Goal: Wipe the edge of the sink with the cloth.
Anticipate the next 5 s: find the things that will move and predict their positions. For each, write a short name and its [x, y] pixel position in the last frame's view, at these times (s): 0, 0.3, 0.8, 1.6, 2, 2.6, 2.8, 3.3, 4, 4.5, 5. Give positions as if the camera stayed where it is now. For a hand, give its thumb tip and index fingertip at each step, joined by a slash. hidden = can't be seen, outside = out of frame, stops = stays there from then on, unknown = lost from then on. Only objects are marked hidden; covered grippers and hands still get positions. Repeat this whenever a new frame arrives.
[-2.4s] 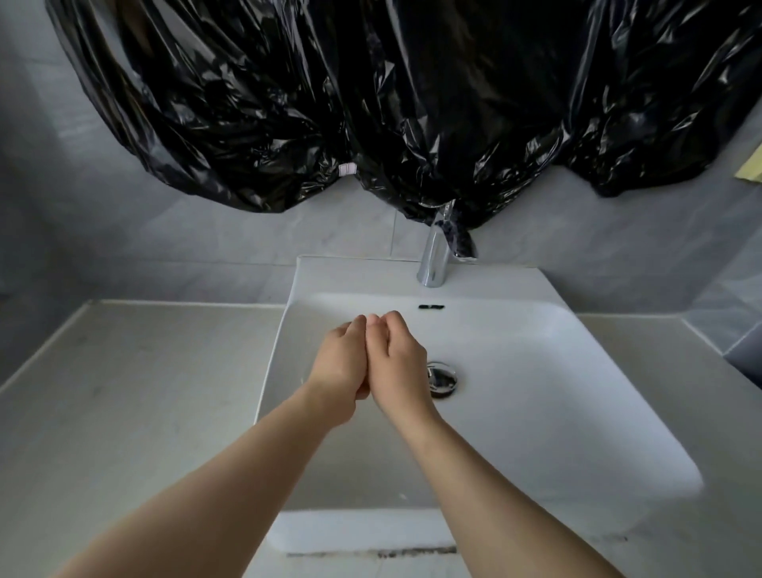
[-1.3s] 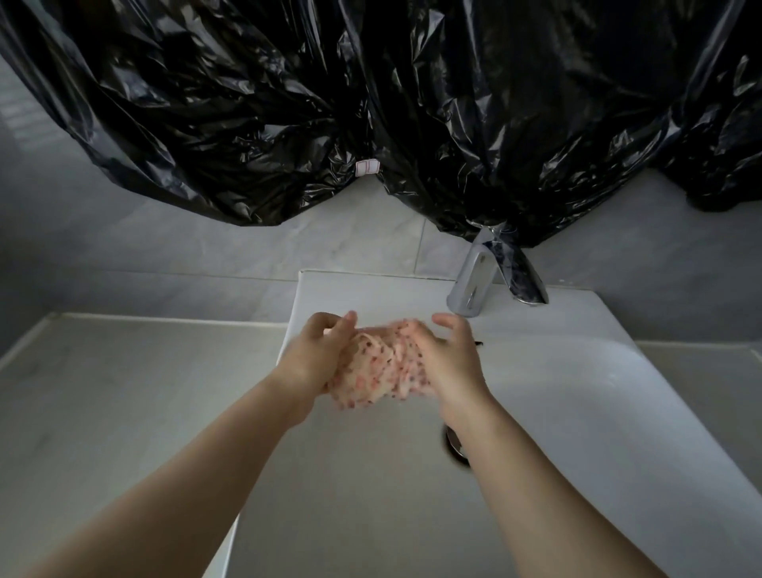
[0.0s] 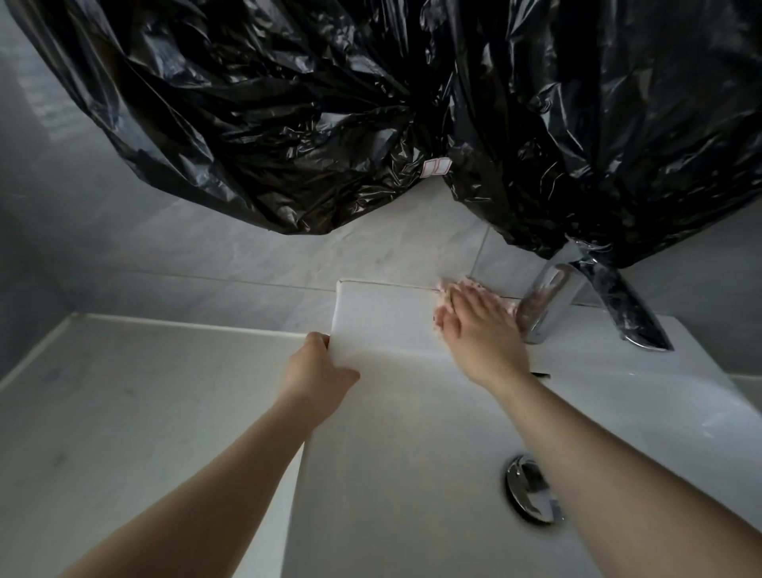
pink dotted cloth: [474, 304] [365, 303] [381, 304] [477, 312] [515, 356] [569, 345] [594, 341] [651, 333] [642, 324] [676, 338] [683, 353]
left hand: [353, 367]/[335, 347] [356, 366]/[336, 347] [353, 367]/[336, 349] [371, 349]/[338, 308] [460, 359]/[460, 319] [480, 369]/[468, 314] [483, 373]/[470, 315] [528, 386]/[492, 323] [608, 401]/[574, 361] [623, 395]/[602, 340] [671, 377]/[630, 357]
right hand: [447, 308]/[453, 285] [350, 310]/[348, 291] [358, 311]/[355, 289] [451, 315]/[451, 296] [501, 358]/[496, 337] [549, 328]/[542, 339] [552, 325]/[550, 316] [611, 335]/[594, 319] [621, 328]/[618, 303] [675, 328]/[651, 325] [691, 329]/[651, 337]

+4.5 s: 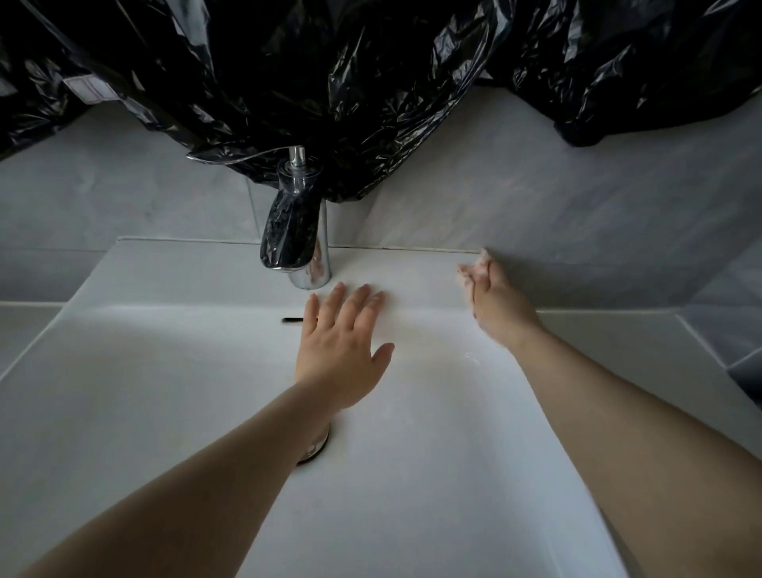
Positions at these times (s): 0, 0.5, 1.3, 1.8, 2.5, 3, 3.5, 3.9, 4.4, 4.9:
pink dotted cloth: [474, 274] [484, 288] [501, 366] [498, 333] [485, 293] [491, 284] [479, 285] [520, 398] [521, 412] [543, 430]
left hand: [391, 331]/[378, 278] [436, 309]/[420, 296] [486, 309]/[469, 292] [481, 308]/[466, 290] [530, 368]/[513, 334] [515, 371]/[499, 339] [516, 372]/[500, 339] [519, 373]/[502, 343] [529, 403]/[519, 374] [547, 424]/[516, 387]
right hand: [460, 262]/[464, 264] [484, 263]/[461, 276] [508, 342]/[468, 335] [508, 308]/[475, 299] [493, 287]/[473, 285] [500, 288]/[457, 293] [483, 278]/[445, 288] [529, 390]/[487, 378] [524, 394]/[501, 368] [571, 413]/[514, 392]

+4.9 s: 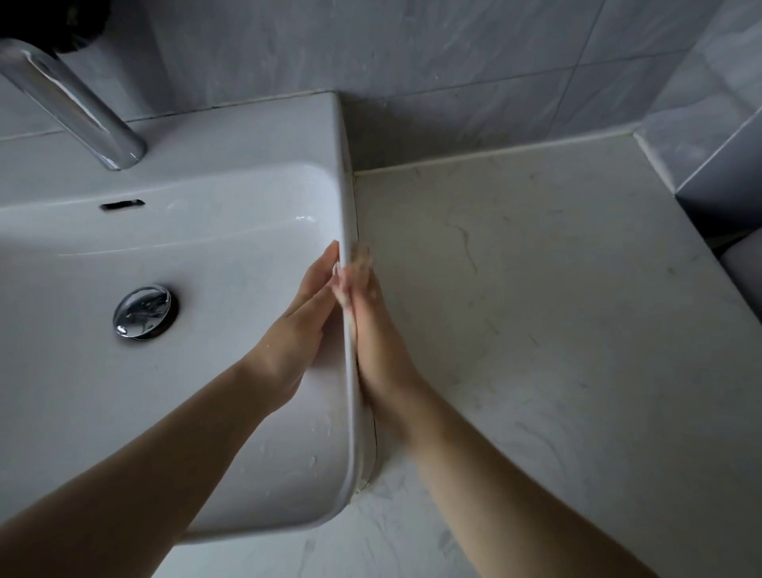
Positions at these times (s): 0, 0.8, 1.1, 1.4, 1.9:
pink dotted cloth: [349, 280] [359, 366] [345, 311] [337, 470] [366, 432]
left hand: [345, 273]/[345, 242] [338, 270]/[344, 240] [338, 290]/[352, 257] [324, 446]/[340, 381] [304, 428]/[333, 406]
right hand: [353, 256]/[338, 247] [355, 333]/[318, 330] [331, 325]/[343, 278] [319, 446]/[367, 368] [388, 393]/[356, 363]

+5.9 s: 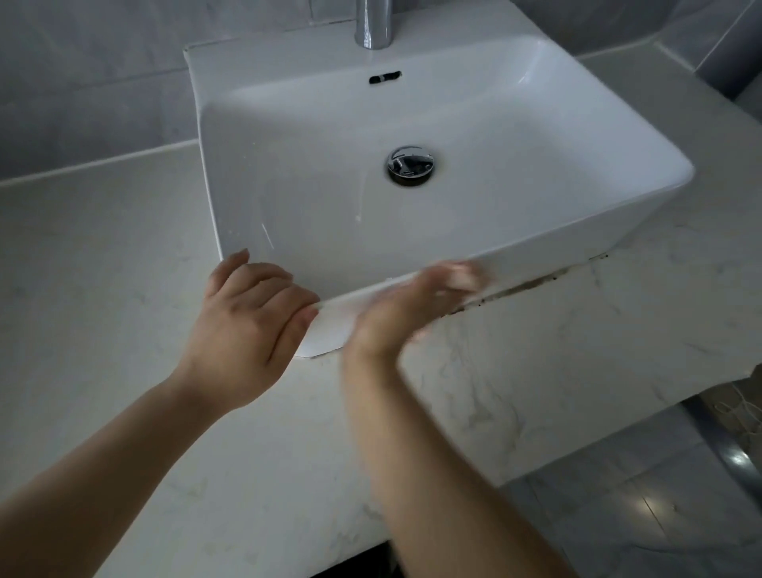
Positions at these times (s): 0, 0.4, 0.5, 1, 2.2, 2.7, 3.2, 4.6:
pink dotted cloth: [458, 284] [508, 251] [406, 288] [325, 334] [196, 349] [297, 334] [273, 341] [221, 242]
left hand: [303, 294]/[300, 298] [264, 305]/[274, 296] [248, 309]/[265, 288] [215, 325]/[253, 274] [176, 311]/[194, 333] [232, 296]/[305, 313] [229, 275]/[283, 292] [222, 228]/[273, 229]
right hand: [425, 269]/[443, 255] [462, 243]/[471, 239] [386, 262]/[401, 266] [365, 310]/[346, 306] [275, 259]/[283, 267] [277, 262]/[295, 279] [275, 262]/[297, 277] [283, 232]/[261, 207]

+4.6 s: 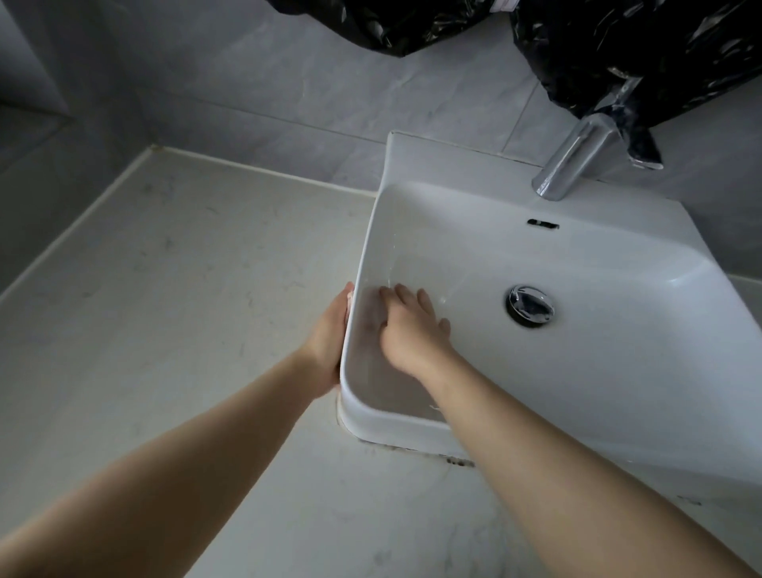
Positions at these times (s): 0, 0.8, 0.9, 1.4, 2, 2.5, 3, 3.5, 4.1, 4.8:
pink dotted cloth: [349, 304] [367, 258] [376, 226] [379, 211] [385, 193] [383, 196] [392, 151] [390, 164] [373, 233] [373, 236]
left hand: [356, 293]/[397, 315] [380, 232]/[384, 228] [389, 206]/[392, 213] [391, 204]/[398, 204] [388, 174]/[409, 195] [382, 168]/[397, 191] [396, 134]/[397, 145] [398, 163]/[409, 173] [376, 193]/[388, 216] [376, 204]/[391, 208]
right hand: [396, 313]/[386, 280] [386, 290]/[388, 267] [385, 289]/[388, 266] [389, 268]/[388, 245] [407, 210]/[408, 174] stops

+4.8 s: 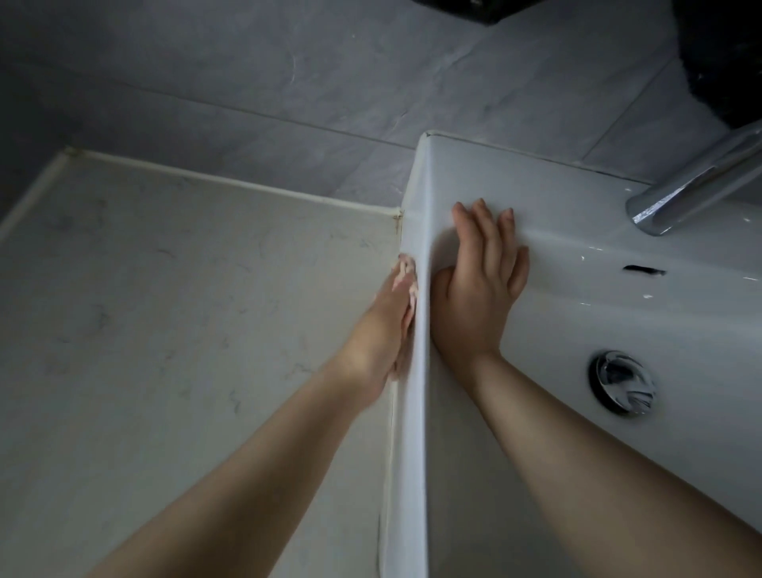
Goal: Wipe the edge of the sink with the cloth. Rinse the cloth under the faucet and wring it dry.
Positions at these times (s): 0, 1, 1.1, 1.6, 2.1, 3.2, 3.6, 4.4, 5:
pink dotted cloth: [406, 292] [464, 187] [489, 198] [501, 178] [591, 186] [690, 274] [738, 285] [719, 329] [755, 361]
left hand: [412, 251]/[427, 246] [484, 235]/[497, 171] [503, 234]/[517, 171] [400, 180]/[413, 161] [430, 183]/[423, 173] [491, 206]/[485, 190] [550, 239]/[571, 208] outside outside
right hand: [450, 261]/[462, 208] [542, 218]/[538, 168] [552, 211]/[549, 163] [474, 175]/[475, 148] [555, 174]/[548, 163] [653, 270]/[645, 247] [704, 288]/[686, 278] outside outside

